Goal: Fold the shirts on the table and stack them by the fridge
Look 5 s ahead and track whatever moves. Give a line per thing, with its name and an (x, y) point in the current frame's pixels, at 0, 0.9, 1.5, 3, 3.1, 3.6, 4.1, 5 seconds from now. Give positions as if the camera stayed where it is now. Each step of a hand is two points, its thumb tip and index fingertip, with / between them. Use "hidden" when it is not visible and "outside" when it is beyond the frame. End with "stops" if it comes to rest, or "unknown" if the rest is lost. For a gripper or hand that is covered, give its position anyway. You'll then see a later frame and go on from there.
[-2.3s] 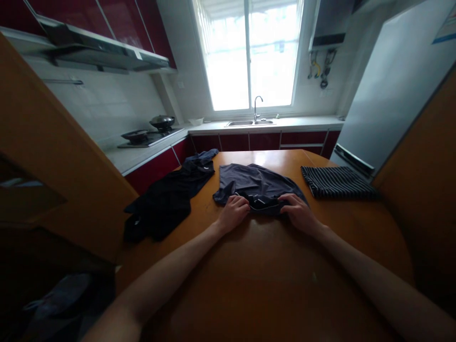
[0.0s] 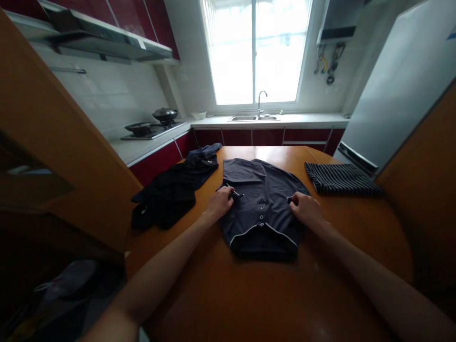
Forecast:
gray polo shirt with white trim: (262, 196) (263, 197) (260, 197) (263, 197) (263, 197) (263, 197) (262, 209) (262, 209)
left hand: (232, 197)/(235, 191) (231, 206)/(232, 193) (204, 186)/(207, 176) (252, 215)/(258, 206) (252, 214)/(258, 207) (240, 264)/(251, 241) (231, 282)/(239, 279) (233, 250)/(246, 241)
right hand: (291, 202)/(293, 203) (316, 203)/(320, 201) (315, 200)/(316, 200) (335, 201)/(331, 200) (330, 196)/(329, 195) (296, 256)/(290, 250) (309, 259)/(302, 263) (365, 234)/(363, 225)

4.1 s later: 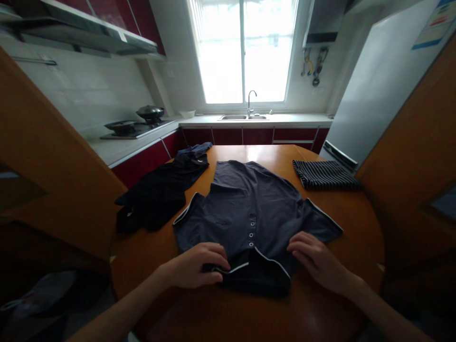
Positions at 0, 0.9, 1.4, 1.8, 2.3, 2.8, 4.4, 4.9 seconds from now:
gray polo shirt with white trim: (253, 206) (254, 207) (254, 206) (253, 217) (253, 218) (253, 219) (252, 225) (248, 208)
left hand: (224, 277)/(231, 273) (225, 246)/(237, 237) (222, 285)/(239, 267) (226, 303)/(235, 293) (215, 174)/(218, 175) (247, 172)/(252, 170) (219, 164)/(216, 165) (241, 164)/(243, 158)
right hand: (296, 249)/(290, 254) (346, 225)/(345, 216) (290, 269)/(283, 270) (302, 299)/(294, 296) (282, 174)/(281, 174) (261, 181)/(266, 180) unknown

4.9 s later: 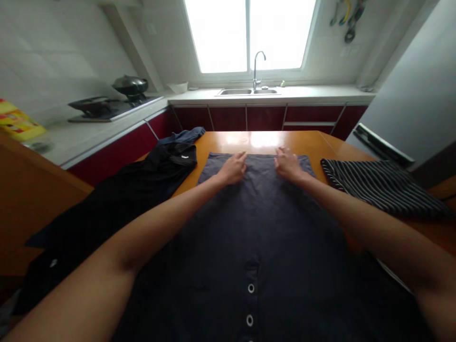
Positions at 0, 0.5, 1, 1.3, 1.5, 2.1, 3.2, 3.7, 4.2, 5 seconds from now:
gray polo shirt with white trim: (253, 231) (253, 229) (252, 227) (253, 228) (252, 226) (254, 228) (254, 232) (254, 229) (256, 233) (256, 240)
left hand: (243, 164)/(246, 155) (236, 162)/(233, 154) (228, 174)/(224, 165) (257, 209)/(257, 192) (232, 213)/(229, 195) (255, 242)/(256, 217) (251, 174)/(254, 164) (253, 178)/(253, 166) (231, 217)/(229, 199) outside
right hand: (275, 160)/(275, 152) (284, 161)/(290, 153) (285, 173)/(291, 163) (258, 202)/(258, 185) (270, 214)/(274, 196) (269, 230)/(271, 207) (268, 170)/(269, 160) (273, 174)/(276, 163) (297, 228)/(295, 203) outside

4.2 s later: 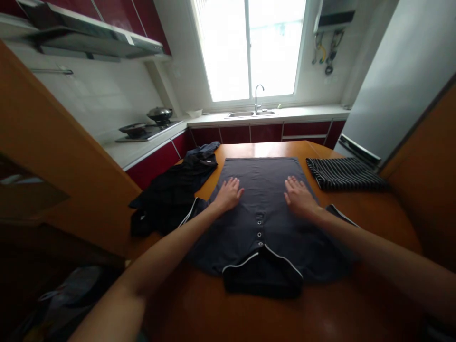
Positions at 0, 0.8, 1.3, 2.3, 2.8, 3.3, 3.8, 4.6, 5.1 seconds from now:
gray polo shirt with white trim: (261, 202) (260, 205) (261, 206) (262, 212) stops
left hand: (244, 191)/(241, 182) (247, 251)/(247, 251) (255, 258)/(256, 250) (232, 295)/(252, 282) (255, 279)/(265, 248) (240, 306)/(251, 263) (189, 248)/(192, 234) (184, 242)/(188, 236) (180, 243)/(184, 235)
right hand: (286, 194)/(285, 181) (272, 255)/(274, 259) (271, 255)/(263, 251) (305, 296)/(278, 286) (274, 291)/(262, 252) (295, 308)/(282, 261) (307, 296)/(296, 260) (233, 324)/(214, 283) (242, 258)/(229, 251)

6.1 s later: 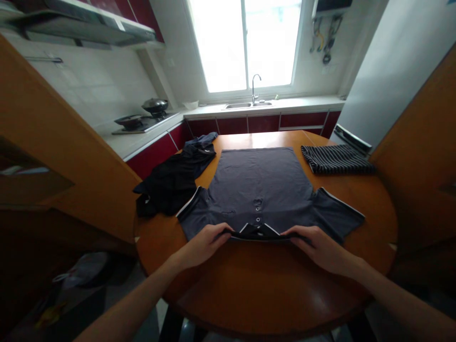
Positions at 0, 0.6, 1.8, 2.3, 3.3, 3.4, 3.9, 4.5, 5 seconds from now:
left hand: (230, 235)/(236, 236) (236, 206)/(236, 213) (258, 231)/(262, 208) (238, 228)/(247, 216) (254, 223)/(259, 204) (247, 206)/(246, 194) (238, 194)/(235, 191) (256, 224)/(266, 206) (253, 214)/(261, 202)
right hand: (292, 239)/(282, 237) (281, 206)/(286, 213) (261, 238)/(257, 212) (286, 226)/(278, 219) (271, 220)/(265, 208) (276, 203)/(275, 197) (278, 191)/(277, 187) (274, 209)/(271, 206) (291, 205)/(289, 207)

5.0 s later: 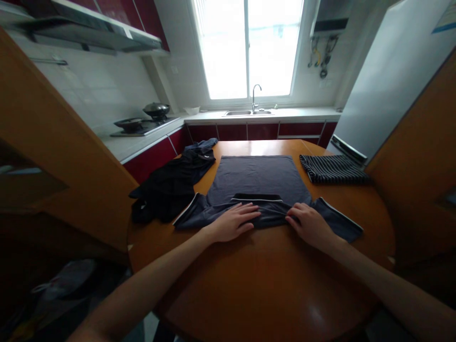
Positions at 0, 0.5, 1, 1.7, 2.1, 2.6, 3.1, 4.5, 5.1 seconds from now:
gray polo shirt with white trim: (257, 190) (257, 190) (258, 200) (254, 198) stops
left hand: (251, 222)/(260, 209) (240, 202)/(238, 203) (238, 263)/(243, 258) (298, 289)/(306, 252) (305, 293)/(314, 255) (315, 291)/(329, 259) (330, 300)/(347, 268) (298, 212)/(292, 195) (292, 210)/(293, 198)
right hand: (290, 214)/(287, 215) (278, 202)/(276, 199) (287, 264)/(281, 261) (335, 215)/(342, 210) (343, 212)/(346, 214) (343, 212)/(345, 207) (344, 212)/(344, 207) (315, 191)/(308, 191) (306, 195)/(304, 191)

